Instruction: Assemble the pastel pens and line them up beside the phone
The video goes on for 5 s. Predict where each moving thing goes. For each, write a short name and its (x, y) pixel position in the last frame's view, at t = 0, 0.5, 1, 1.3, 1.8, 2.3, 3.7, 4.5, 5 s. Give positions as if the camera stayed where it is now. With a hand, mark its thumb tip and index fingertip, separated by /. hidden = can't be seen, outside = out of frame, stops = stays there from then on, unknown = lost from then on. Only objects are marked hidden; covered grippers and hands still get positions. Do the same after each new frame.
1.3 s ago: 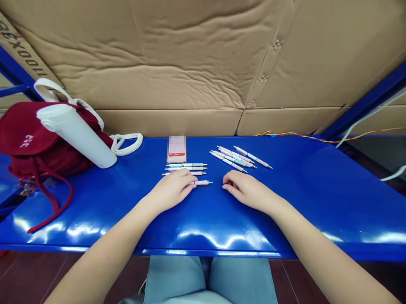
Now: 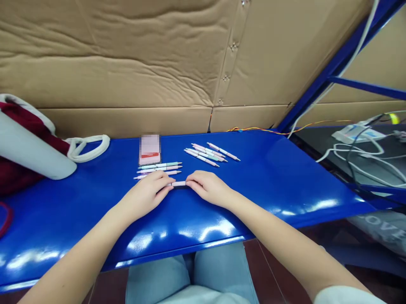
pink pastel pen: (170, 184) (170, 184) (171, 183) (171, 183) (171, 185) (171, 185) (175, 187) (198, 157) (194, 158)
left hand: (171, 186)/(176, 183) (171, 186)/(176, 183) (170, 185)/(175, 181) (171, 186)/(176, 183) (172, 187)/(177, 184) (171, 186)/(176, 184) (176, 188)/(179, 185) (165, 177)/(166, 175) (135, 182)/(137, 176)
right hand: (187, 183)/(185, 184) (187, 182)/(185, 185) (188, 182)/(187, 184) (187, 185)/(186, 181) (187, 182)/(187, 186) (188, 184)/(186, 186) (187, 186)/(185, 187) (209, 163)/(208, 161) (171, 177)/(171, 175)

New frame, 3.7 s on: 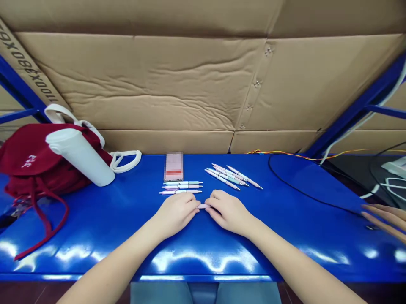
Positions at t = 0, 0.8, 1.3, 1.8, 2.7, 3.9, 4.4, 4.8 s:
pink pastel pen: (196, 206) (218, 178) (213, 179) stops
pink pastel pen: (180, 192) (181, 188) (174, 191) (170, 194) (157, 198) (161, 198) (158, 195) (157, 196)
pink pastel pen: (182, 187) (182, 187) (182, 187) (182, 187) (182, 187) (169, 181) (160, 182) (160, 182)
mint green pastel pen: (183, 182) (183, 182) (183, 182) (183, 182) (183, 182) (168, 177) (161, 178) (161, 178)
smartphone with pink screen: (174, 166) (174, 166) (174, 166) (171, 165) (139, 168) stops
left hand: (198, 209)/(200, 206) (188, 196)/(189, 194) (161, 197)/(162, 191) (156, 195)/(157, 194) (143, 198)/(147, 196) (153, 198)/(155, 199) (148, 195)/(152, 194) (153, 199)/(152, 198)
right hand: (208, 208)/(206, 208) (230, 185)/(229, 183) (193, 196)/(193, 194) (167, 174)/(177, 165) (144, 181)/(146, 167) (173, 181)/(172, 176) (167, 196)/(169, 200) (167, 195)/(172, 206)

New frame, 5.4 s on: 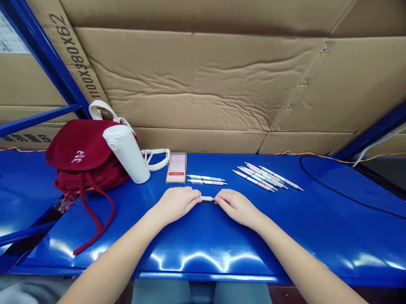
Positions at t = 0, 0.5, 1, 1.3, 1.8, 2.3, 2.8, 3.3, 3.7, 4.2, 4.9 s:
pink pastel pen: (199, 198) (199, 201) (199, 198) (199, 198) (192, 195) (190, 197) (191, 198) (189, 199) (193, 198) stops
left hand: (200, 199)/(200, 199) (200, 201)/(200, 201) (198, 201)/(200, 200) (198, 200)/(200, 200) (193, 197)/(195, 196) (204, 205)/(202, 200) (203, 204)/(201, 204) (196, 201)/(196, 190) (194, 198)/(194, 199) (194, 198)/(194, 198) (193, 196)/(193, 195)
right hand: (217, 197)/(216, 206) (214, 202)/(215, 204) (216, 198)/(214, 204) (217, 201)/(217, 201) (228, 192)/(225, 191) (210, 206)/(207, 205) (218, 205)/(213, 201) (218, 197)/(215, 199) (221, 195)/(218, 197) (221, 196)/(217, 197) (219, 201)/(214, 201)

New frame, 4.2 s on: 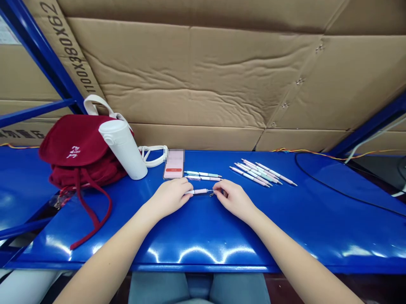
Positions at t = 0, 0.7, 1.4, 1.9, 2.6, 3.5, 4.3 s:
pink pastel pen: (191, 193) (189, 190) (192, 193) (192, 193) (194, 195) (196, 192) (213, 183)
left hand: (191, 193)/(191, 193) (190, 191)/(191, 190) (193, 194)/(193, 194) (194, 194)/(193, 194) (194, 194)/(194, 195) (195, 192)/(194, 193) (199, 190)/(200, 180)
right hand: (217, 191)/(214, 192) (215, 196)/(211, 196) (214, 194)/(211, 195) (211, 194)/(208, 193) (213, 194)/(212, 198) (213, 194)/(211, 195) (222, 185)/(220, 185)

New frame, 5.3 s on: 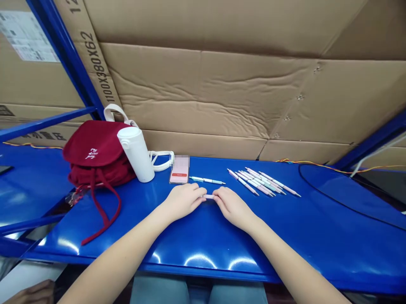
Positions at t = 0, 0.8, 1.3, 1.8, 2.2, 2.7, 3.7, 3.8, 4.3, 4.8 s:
pink pastel pen: (202, 196) (197, 196) (200, 197) (201, 200) (201, 199) (196, 197) (196, 194) (196, 195) (187, 194) (186, 191)
left hand: (204, 197)/(203, 196) (201, 198)/(198, 199) (204, 199)/(201, 199) (202, 201)/(202, 201) (202, 202)/(203, 201) (200, 198)/(201, 197) (200, 195)/(201, 195) (200, 196)/(201, 195) (194, 193)/(192, 194) (208, 203)/(207, 203)
right hand: (214, 197)/(212, 200) (213, 199)/(211, 198) (215, 199)/(213, 204) (218, 200)/(217, 205) (218, 201)/(216, 204) (224, 199)/(219, 198) (226, 193)/(221, 192) (226, 194)/(221, 193) (219, 197)/(216, 197) (211, 202)/(209, 202)

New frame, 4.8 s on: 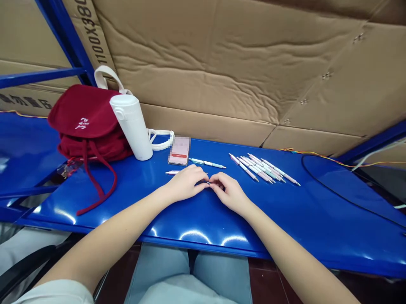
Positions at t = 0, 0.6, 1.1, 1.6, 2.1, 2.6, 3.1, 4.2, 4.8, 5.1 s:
pink pastel pen: (186, 172) (186, 172) (188, 173) (194, 174) (195, 175) (197, 177) (194, 174) (197, 176) stops
left hand: (208, 185)/(207, 185) (204, 182)/(203, 185) (204, 179)/(204, 173) (196, 175)/(195, 174) (197, 176)/(196, 175) (199, 178)/(198, 178) (197, 174)/(197, 175) (198, 177)/(198, 177) stops
right hand: (212, 184)/(209, 184) (215, 185)/(211, 184) (216, 180)/(213, 182) (222, 176)/(218, 176) (222, 177)/(217, 176) (220, 178)/(215, 179) (217, 180)/(216, 171) (219, 178)/(219, 176) (217, 177)/(215, 178) (219, 177)/(217, 182)

